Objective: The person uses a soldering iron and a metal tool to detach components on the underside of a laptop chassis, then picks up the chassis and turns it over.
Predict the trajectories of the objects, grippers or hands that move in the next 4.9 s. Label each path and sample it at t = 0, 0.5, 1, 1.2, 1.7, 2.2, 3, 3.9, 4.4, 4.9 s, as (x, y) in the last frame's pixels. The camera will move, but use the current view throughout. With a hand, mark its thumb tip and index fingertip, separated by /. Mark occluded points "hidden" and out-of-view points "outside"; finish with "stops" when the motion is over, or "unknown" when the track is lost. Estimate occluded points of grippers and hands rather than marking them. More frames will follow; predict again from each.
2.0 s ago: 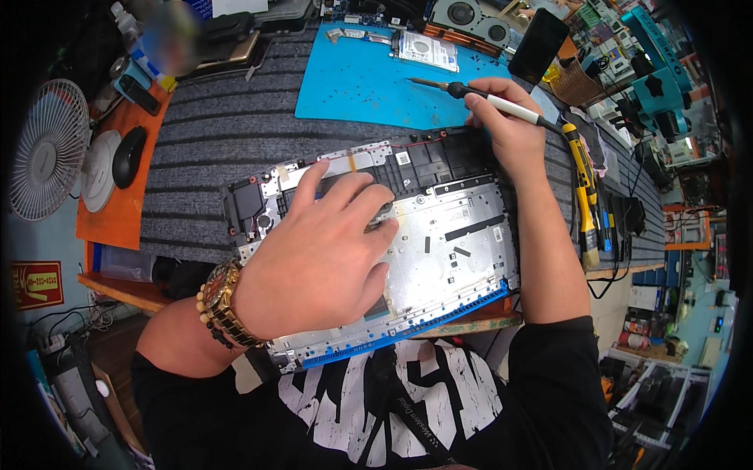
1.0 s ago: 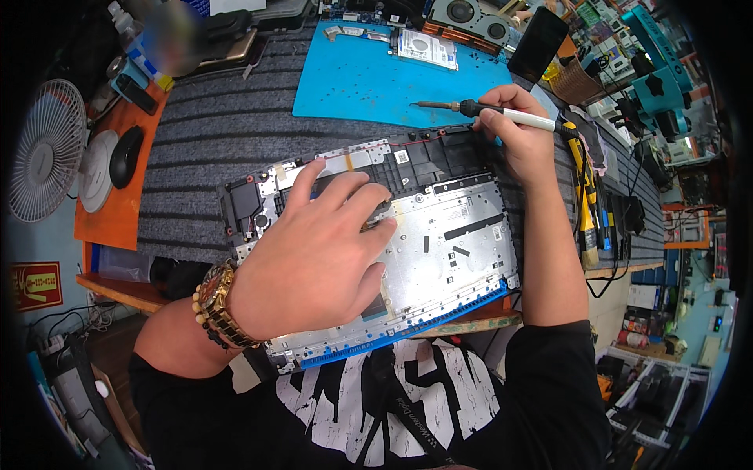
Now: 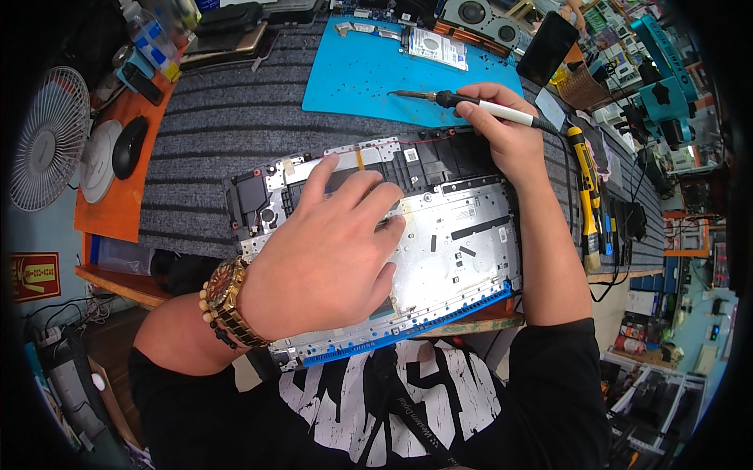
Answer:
white and black soldering iron: (466, 102) (466, 103) (470, 102) (487, 104) (514, 196) (514, 205) (511, 212) (508, 216) stops
right hand: (455, 106)/(456, 96) (455, 108)/(455, 95) (460, 106)/(460, 94) (480, 108)/(479, 93) (510, 201)/(513, 179) (512, 210)/(516, 191) (508, 218)/(513, 201) (501, 220)/(509, 207) stops

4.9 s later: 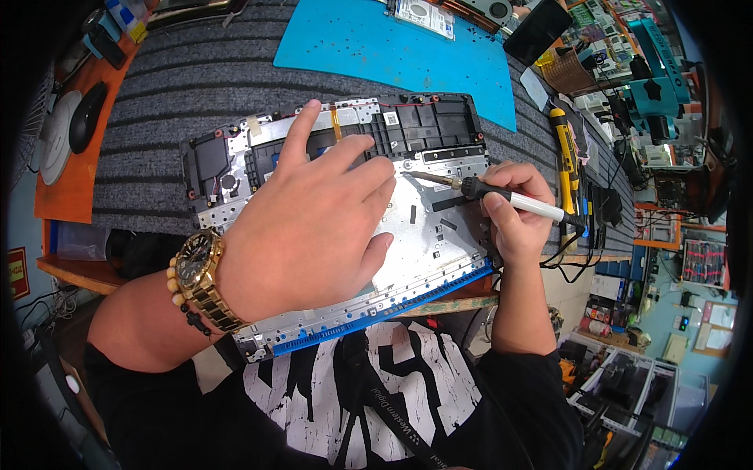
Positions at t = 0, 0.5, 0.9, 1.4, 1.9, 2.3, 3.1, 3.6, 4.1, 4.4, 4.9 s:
white and black soldering iron: (489, 192) (491, 194) (488, 193) (488, 192) (528, 175) (454, 173) (489, 67) (466, 64) (463, 63) (498, 80) (495, 211)
right hand: (481, 194)/(490, 180) (482, 198)/(491, 184) (480, 197)/(490, 183) (482, 196)/(490, 183) (519, 196)/(521, 171) (408, 287)/(428, 195) (486, 66)/(481, 55) (460, 63)/(457, 55) (457, 61)/(454, 55) (499, 83)/(495, 69) (483, 217)/(495, 199)

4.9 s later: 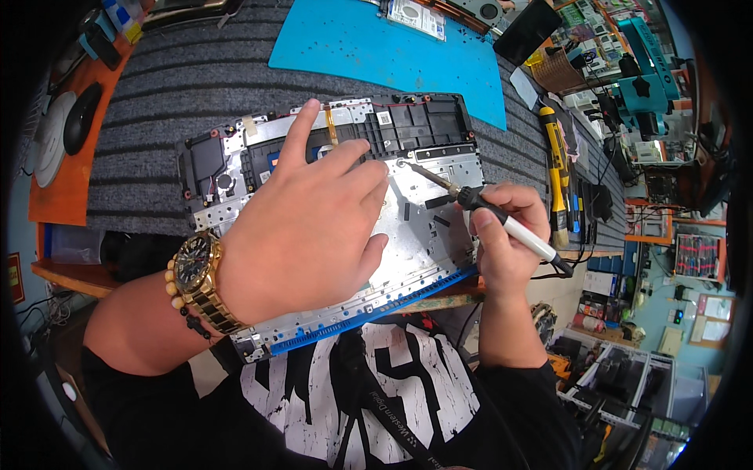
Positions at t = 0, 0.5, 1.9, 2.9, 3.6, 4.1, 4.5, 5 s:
white and black soldering iron: (486, 208) (474, 209) stops
right hand: (474, 214)/(486, 196) (460, 213)/(473, 198) stops

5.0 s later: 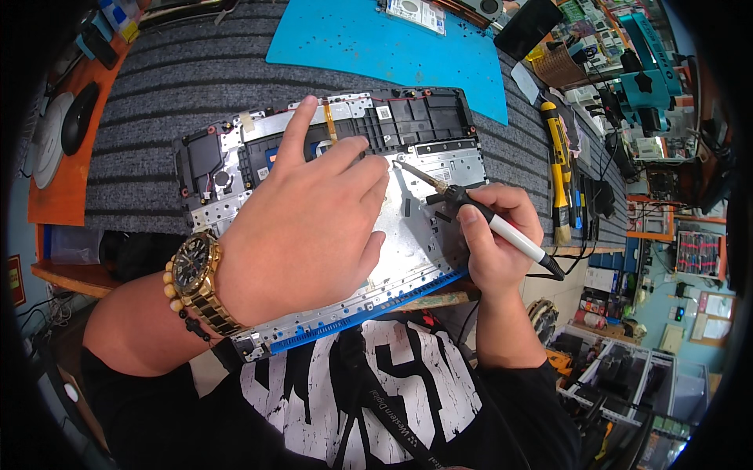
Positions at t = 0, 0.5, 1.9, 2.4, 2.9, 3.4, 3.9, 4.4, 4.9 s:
white and black soldering iron: (473, 207) (470, 206) (564, 100) (450, 58) (437, 61) (434, 64) (495, 101) (475, 176) (470, 180)
left hand: (365, 237)/(373, 181) (362, 239)/(370, 179) (366, 241)/(371, 180) (376, 237)/(356, 205) (379, 235)/(358, 197) (366, 238)/(367, 189) (369, 231)/(365, 187) (363, 224)/(361, 179) unknown
right hand: (458, 208)/(472, 195) (456, 207)/(469, 197) (578, 110)/(565, 72) (439, 55)/(440, 50) (422, 63)/(426, 51) (420, 67)/(425, 53) (484, 104)/(488, 89) (461, 181)/(468, 165) (458, 186)/(465, 170)

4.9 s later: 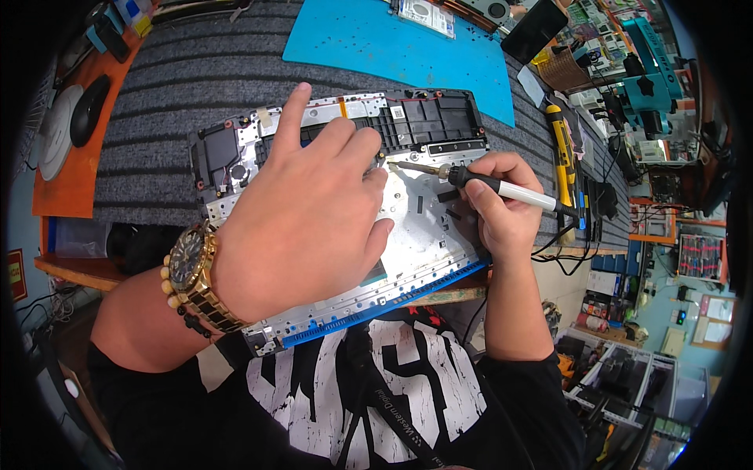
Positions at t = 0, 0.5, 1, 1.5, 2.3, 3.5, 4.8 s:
white and black soldering iron: (476, 180) (474, 186) (475, 185) (477, 184) (476, 186) (445, 171) (433, 62)
right hand: (465, 186)/(472, 171) (460, 191)/(470, 175) (462, 192)/(470, 175) (461, 190)/(470, 174) (462, 190)/(471, 173) (437, 193)/(415, 162) (419, 60)/(422, 53)

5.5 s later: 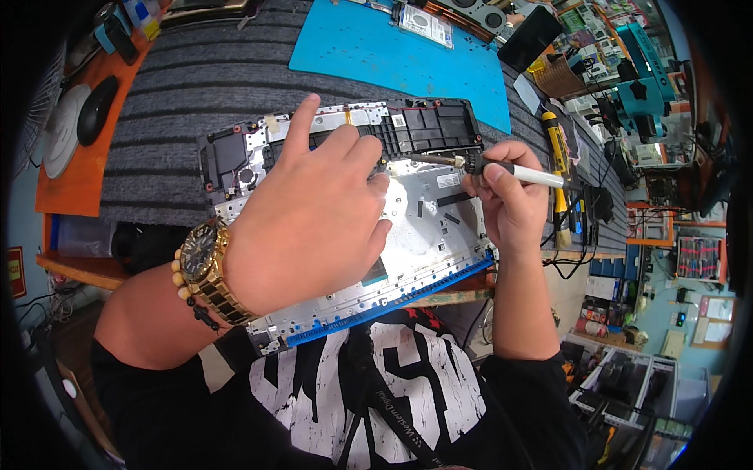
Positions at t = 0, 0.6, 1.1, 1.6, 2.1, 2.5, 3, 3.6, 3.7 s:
white and black soldering iron: (491, 167) (479, 178) (475, 182) (466, 185) (462, 188) stops
left hand: (376, 223)/(376, 183) (357, 228)/(364, 201) (345, 246)/(363, 202) (347, 247)/(363, 201) (348, 245)/(362, 202) (343, 247)/(359, 207) (347, 247)/(360, 206) stops
right hand: (485, 167)/(488, 153) (467, 179)/(473, 164) (466, 188)/(470, 172) (456, 190)/(463, 174) (452, 193)/(460, 176) stops

